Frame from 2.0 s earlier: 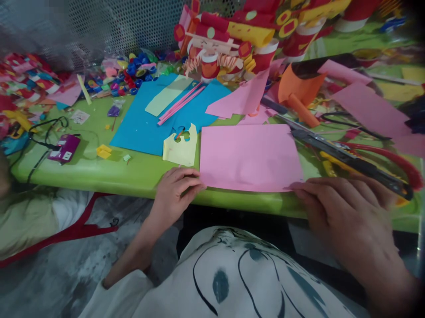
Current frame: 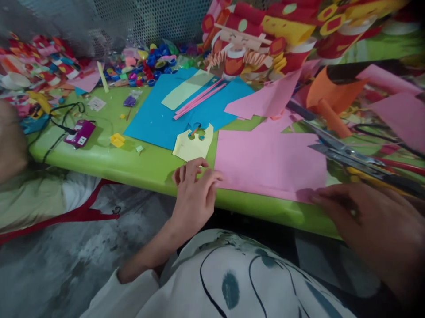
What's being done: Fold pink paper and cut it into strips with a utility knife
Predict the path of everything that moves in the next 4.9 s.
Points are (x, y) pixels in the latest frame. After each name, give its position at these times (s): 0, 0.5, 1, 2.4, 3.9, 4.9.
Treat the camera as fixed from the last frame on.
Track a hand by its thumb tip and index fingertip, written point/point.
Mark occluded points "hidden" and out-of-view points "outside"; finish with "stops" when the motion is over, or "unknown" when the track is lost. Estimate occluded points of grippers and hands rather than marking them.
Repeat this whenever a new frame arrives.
left hand: (209, 183)/(219, 178) (234, 204)/(242, 194) (262, 216)/(302, 188) (263, 208)/(328, 198) (259, 203)/(306, 188) (264, 209)/(322, 195)

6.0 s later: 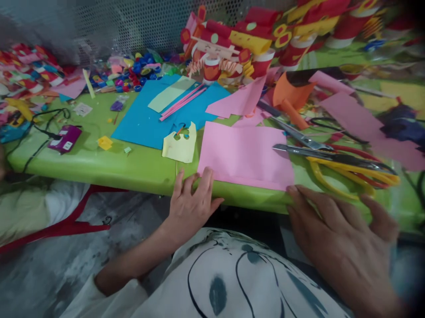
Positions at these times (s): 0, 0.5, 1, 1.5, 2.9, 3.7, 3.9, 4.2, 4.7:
pink rectangular paper sheet: (244, 155) (247, 157) (246, 157) (250, 157) (231, 155) (230, 153) (230, 153) (231, 154) (248, 146)
left hand: (216, 196)/(214, 172) (218, 198)/(226, 185) (231, 203)/(228, 180) (256, 196)/(263, 177) (265, 182)/(262, 179) (266, 176)/(259, 179) (265, 175)/(257, 178) (261, 172)/(260, 170) (250, 190)/(247, 177)
right hand: (294, 212)/(288, 184) (243, 198)/(233, 179) (252, 202)/(257, 184) (275, 210)/(280, 195) (289, 186)/(282, 186) (287, 179)/(289, 186) (285, 177)/(288, 186) (288, 182)/(281, 173) (271, 197)/(269, 179)

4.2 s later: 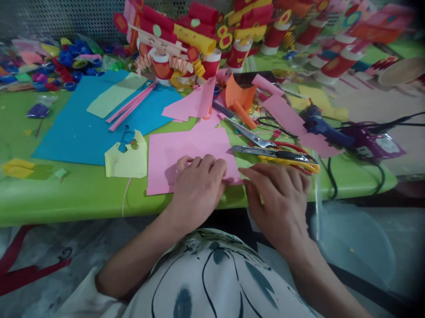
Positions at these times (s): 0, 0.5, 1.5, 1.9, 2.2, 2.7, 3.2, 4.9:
pink rectangular paper sheet: (191, 160) (206, 150) (204, 157) (204, 162) (203, 164) (202, 164) (201, 162) (196, 160)
left hand: (221, 175)/(220, 173) (213, 196)/(209, 183) (192, 205)/(178, 183) (175, 204)/(174, 190) (164, 199)/(171, 194) (157, 200)/(166, 195) (161, 191)/(161, 194) (154, 189)/(152, 190)
right hand: (244, 182)/(237, 174) (233, 196)/(229, 180) (239, 196)/(232, 179) (243, 195)/(236, 186) (244, 191)/(237, 186) (248, 188)/(238, 187) (245, 180)/(243, 183) unknown

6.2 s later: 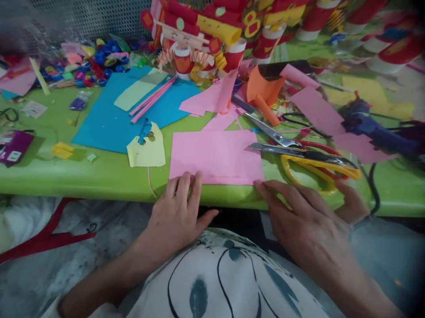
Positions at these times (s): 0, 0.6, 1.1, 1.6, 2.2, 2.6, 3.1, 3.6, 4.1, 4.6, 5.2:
pink rectangular paper sheet: (216, 157) (215, 157) (214, 157) (215, 156) (214, 157) (215, 156) (215, 156) (216, 155) (222, 150) (213, 156) (211, 154)
left hand: (211, 205)/(199, 173) (227, 222)/(238, 175) (206, 208)/(242, 176) (206, 198)/(241, 175) (193, 200)/(186, 171) (190, 199)/(177, 171) (184, 197)/(170, 169) (208, 183)/(210, 173) (207, 177)/(212, 178) (198, 185)/(205, 182) (196, 188)/(205, 182)
right hand: (279, 202)/(259, 185) (272, 200)/(256, 187) (254, 202)/(255, 179) (249, 203)/(254, 179) (250, 200)/(255, 177) (252, 200)/(256, 177) (251, 198)/(256, 175) (256, 191)/(257, 172) (274, 188)/(267, 173) unknown

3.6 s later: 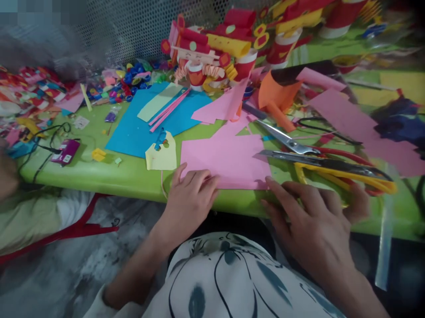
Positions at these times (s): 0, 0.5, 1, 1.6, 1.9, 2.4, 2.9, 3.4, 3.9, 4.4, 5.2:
pink rectangular paper sheet: (225, 162) (230, 157) (221, 162) (220, 160) (219, 160) (219, 159) (218, 160) (219, 161) (222, 160) (222, 157) (219, 155)
left hand: (215, 187)/(218, 178) (215, 182)/(220, 183) (206, 189)/(214, 187) (205, 192)/(213, 187) (205, 193)/(213, 186) (207, 195)/(211, 186) (209, 195)/(211, 188) (209, 193)/(213, 190) (215, 188)/(226, 184) (220, 183)/(223, 187) (218, 182)/(242, 182)
right hand: (267, 200)/(267, 180) (285, 197)/(277, 181) unknown

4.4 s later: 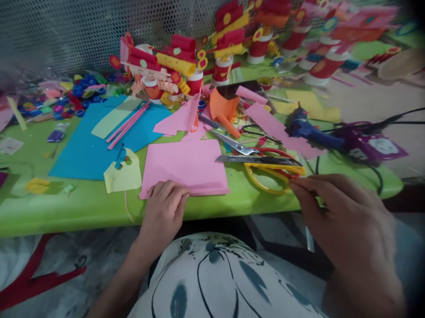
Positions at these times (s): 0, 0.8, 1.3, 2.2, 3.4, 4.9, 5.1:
yellow and black utility knife: (262, 161) (258, 159) (256, 195) (249, 199) (253, 200) (254, 207) (253, 207)
left hand: (185, 194)/(190, 197) (184, 193)/(205, 189) (186, 192)/(209, 190) (190, 192)/(209, 188) (190, 194)/(212, 193) (187, 197)/(221, 197) (188, 197)/(222, 197)
right hand: (293, 185)/(293, 181) (275, 178)/(273, 157) (265, 206)/(257, 187) (266, 213)/(248, 193) (273, 207)/(252, 191) (268, 218)/(253, 200) (268, 220)/(252, 201)

